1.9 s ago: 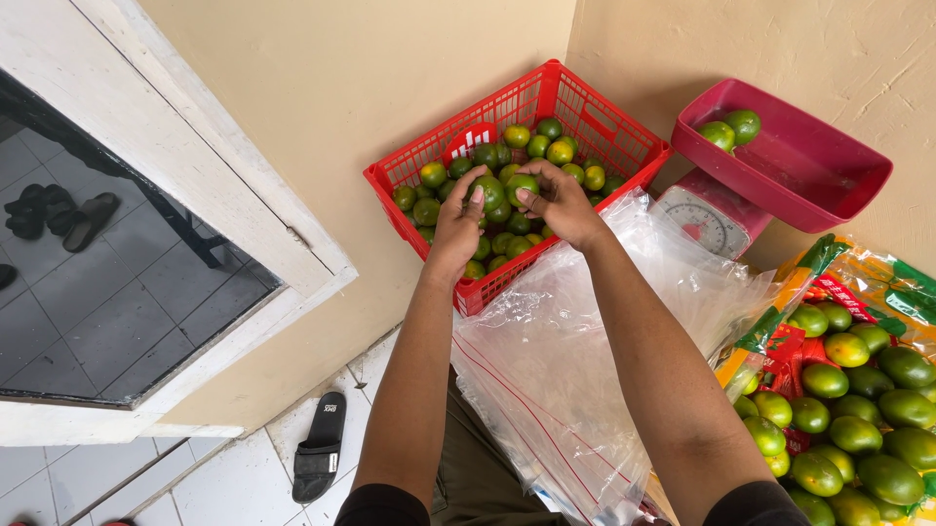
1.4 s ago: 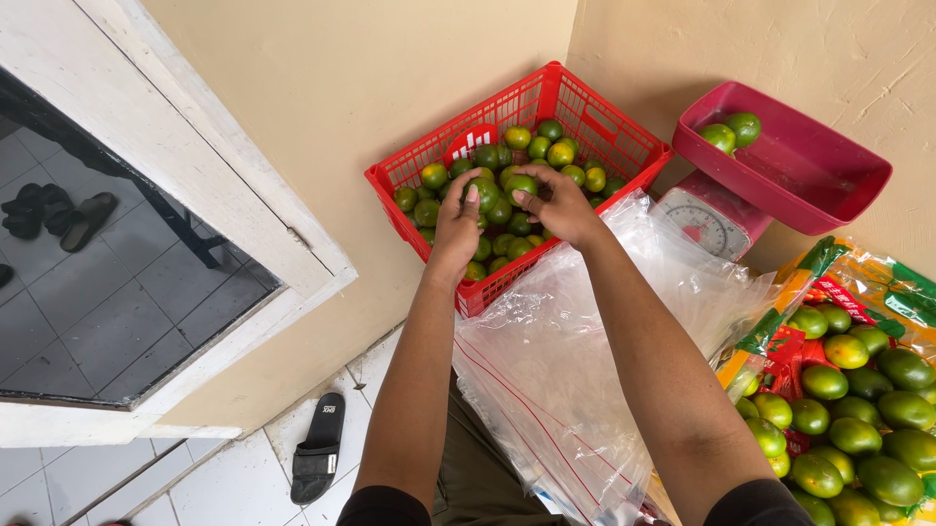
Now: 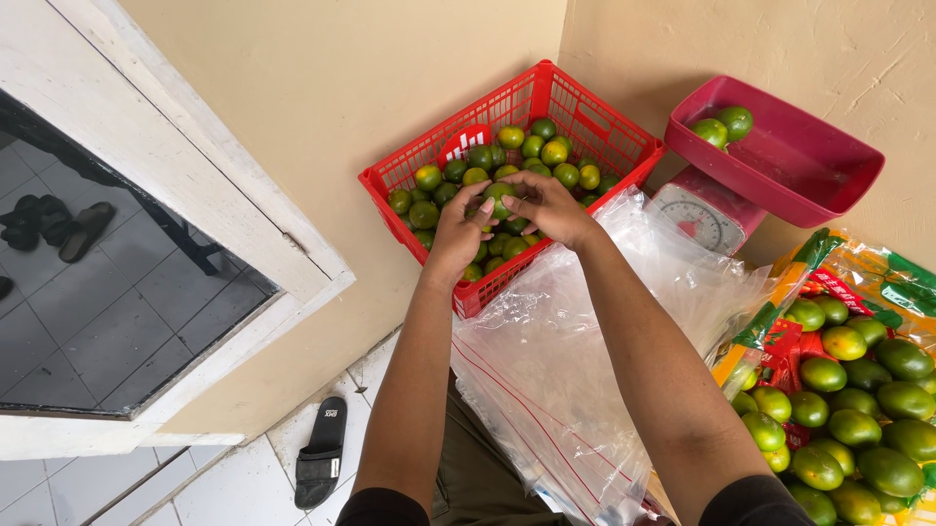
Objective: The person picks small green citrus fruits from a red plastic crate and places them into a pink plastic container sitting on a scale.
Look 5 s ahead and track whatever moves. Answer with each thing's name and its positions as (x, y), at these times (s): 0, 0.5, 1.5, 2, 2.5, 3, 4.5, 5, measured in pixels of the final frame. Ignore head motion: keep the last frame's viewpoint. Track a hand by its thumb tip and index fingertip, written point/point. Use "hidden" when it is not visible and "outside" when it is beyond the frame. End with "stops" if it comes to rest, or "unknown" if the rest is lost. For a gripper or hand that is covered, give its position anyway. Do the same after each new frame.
green citrus fruit: (500, 199) (503, 200) (616, 151) (762, 138) (734, 151) (740, 146) (733, 153) (733, 153)
left hand: (489, 199)/(490, 180) (491, 205)/(490, 183) (591, 173)/(581, 137) (704, 173)/(716, 135) (686, 187)/(700, 157) (683, 185)/(706, 144) (482, 260)/(479, 266) (473, 266)/(473, 271)
right hand: (502, 196)/(500, 182) (497, 199)/(497, 181) (602, 146)/(606, 134) (749, 124)/(766, 121) (727, 143)/(726, 139) (721, 149)/(734, 131) (506, 257)/(508, 250) (508, 197)/(508, 189)

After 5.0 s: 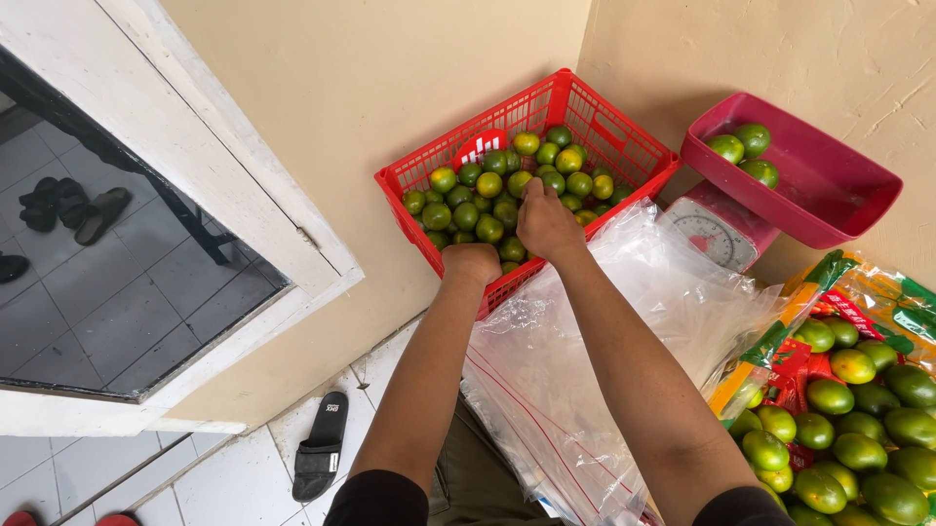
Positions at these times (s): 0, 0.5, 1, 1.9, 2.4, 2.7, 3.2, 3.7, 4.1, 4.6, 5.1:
left hand: (487, 273)/(486, 277) (484, 267)/(484, 269) (482, 199)/(501, 194) (475, 192)/(489, 182) (492, 204)/(499, 187) (485, 200)/(498, 186) (485, 199)/(501, 186) (509, 206)/(507, 185) (502, 203)/(504, 177) (499, 208)/(508, 184) (493, 205)/(506, 188)
right hand: (528, 206)/(528, 198) (527, 197)/(530, 183) (533, 198)/(521, 190) (516, 202)/(515, 185) (520, 205)/(525, 182) stops

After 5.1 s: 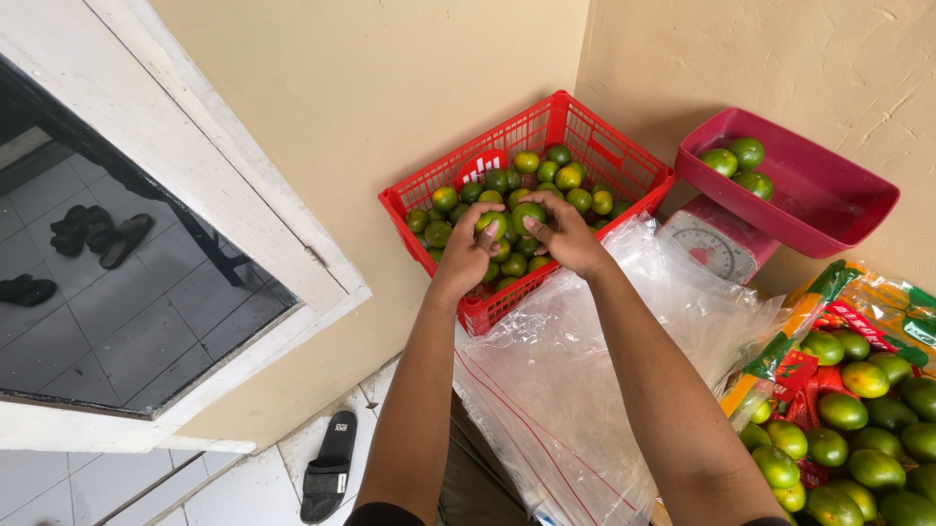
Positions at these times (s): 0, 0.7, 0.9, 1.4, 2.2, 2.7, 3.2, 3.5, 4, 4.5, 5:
green citrus fruit: (528, 218) (532, 212) (532, 213) (536, 214) (532, 215) (547, 208) (536, 212) (546, 211) (703, 148) (789, 166) (752, 181)
left hand: (490, 224)/(502, 208) (506, 222)/(479, 206) (494, 218)/(486, 200) (502, 225)/(501, 203) (495, 227)/(505, 197) (503, 231)/(505, 218) (516, 235)/(510, 206) (531, 232)/(530, 202) (688, 188)/(685, 134) (757, 197)/(763, 170) (744, 205)/(748, 188)
right hand: (527, 217)/(521, 198) (518, 218)/(526, 200) (518, 227)/(522, 199) (527, 221)/(524, 199) (529, 218)/(533, 201) (540, 205)/(536, 189) (534, 210)/(536, 194) (544, 206)/(544, 192) (698, 139)/(710, 130) (797, 154)/(819, 153) (768, 174)/(779, 171)

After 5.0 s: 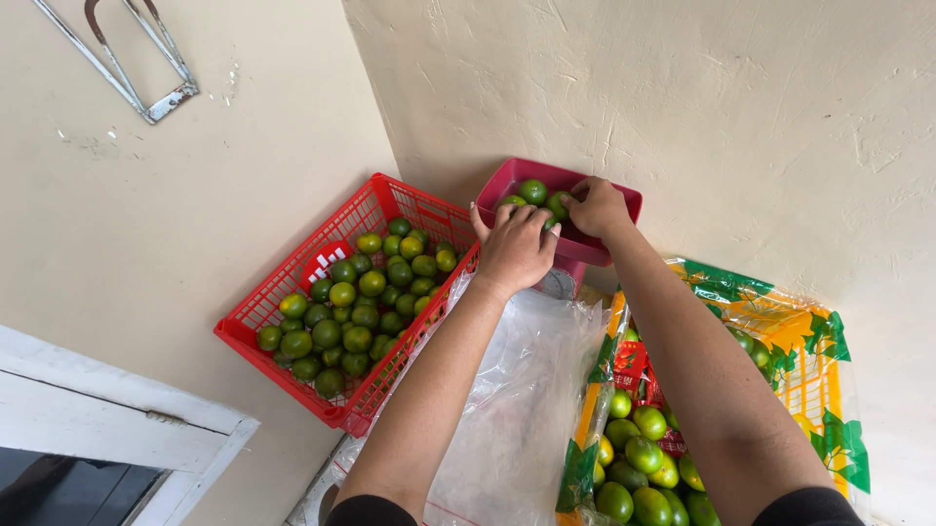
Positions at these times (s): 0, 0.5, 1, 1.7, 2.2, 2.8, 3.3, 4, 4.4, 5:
left hand: (547, 235)/(548, 218) (533, 236)/(529, 213) (352, 299)/(352, 290) (360, 350)/(345, 315) (343, 317)/(330, 310) (328, 308)/(330, 302) (339, 307)/(334, 305) (354, 336)/(334, 325) (377, 332)/(356, 336) (354, 334)/(330, 326)
right hand: (566, 198)/(574, 192) (557, 190)/(554, 179) (389, 273)/(382, 261) (391, 356)/(399, 339) (385, 366)/(378, 332) (381, 374)/(379, 348) (384, 357)/(378, 350) (397, 292)/(403, 283) (391, 293)/(380, 273) (394, 309)/(382, 274)

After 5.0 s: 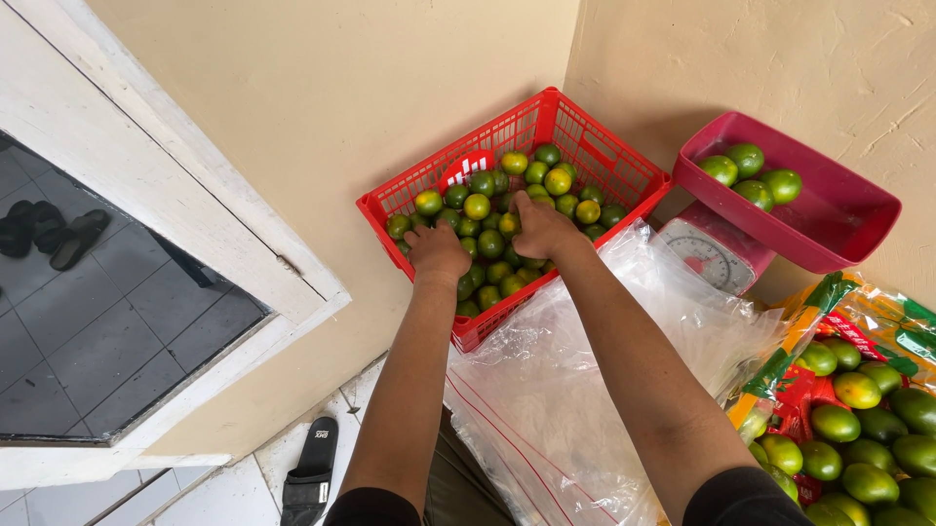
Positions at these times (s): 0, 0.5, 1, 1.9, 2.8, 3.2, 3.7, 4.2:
yellow-green citrus fruit: hidden hidden hidden hidden hidden hidden (520, 226) (520, 203)
left hand: (464, 250)/(442, 234) (475, 214)/(470, 220) (473, 224)/(468, 219) (466, 245)/(445, 232) (470, 243)/(460, 227) (468, 246)/(456, 230) (466, 218)/(479, 205) (484, 218)/(477, 192)
right hand: (520, 239)/(516, 198) (514, 217)/(502, 221) (520, 229)/(530, 197) (518, 217)/(526, 205) (522, 228)/(523, 218) (524, 231)/(519, 216) (518, 235)/(523, 207) (529, 188)/(509, 184)

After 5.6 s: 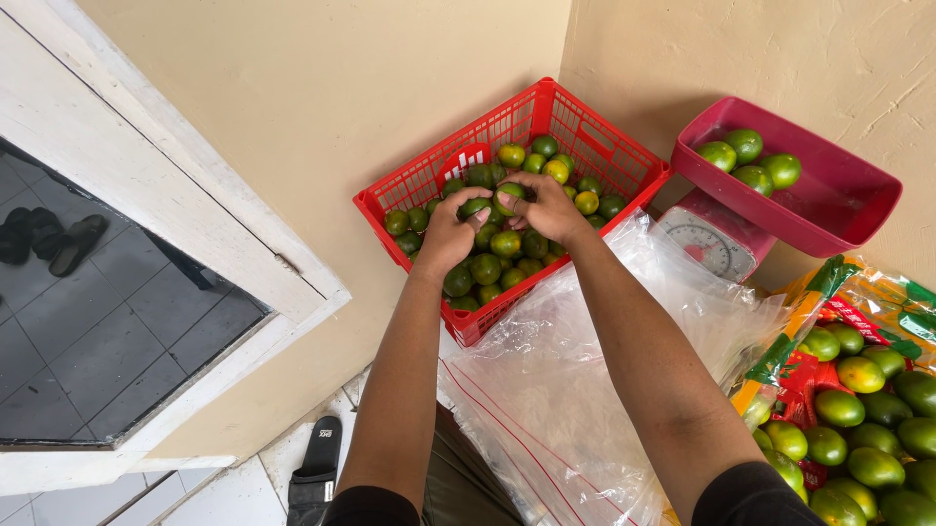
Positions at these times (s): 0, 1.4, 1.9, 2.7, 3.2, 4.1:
yellow-green citrus fruit: (510, 197) (511, 189) (517, 190) (513, 189) (507, 194) (580, 166)
left hand: (487, 207)/(491, 191) (483, 199)/(457, 180) (471, 194)/(478, 185) (469, 194)/(474, 181) (479, 202)/(473, 192) (568, 171)/(562, 149)
right hand: (496, 193)/(497, 189) (520, 170)/(506, 171) (516, 177)/(512, 177) (513, 180)/(506, 171) (511, 179)/(495, 172) (586, 156)/(578, 141)

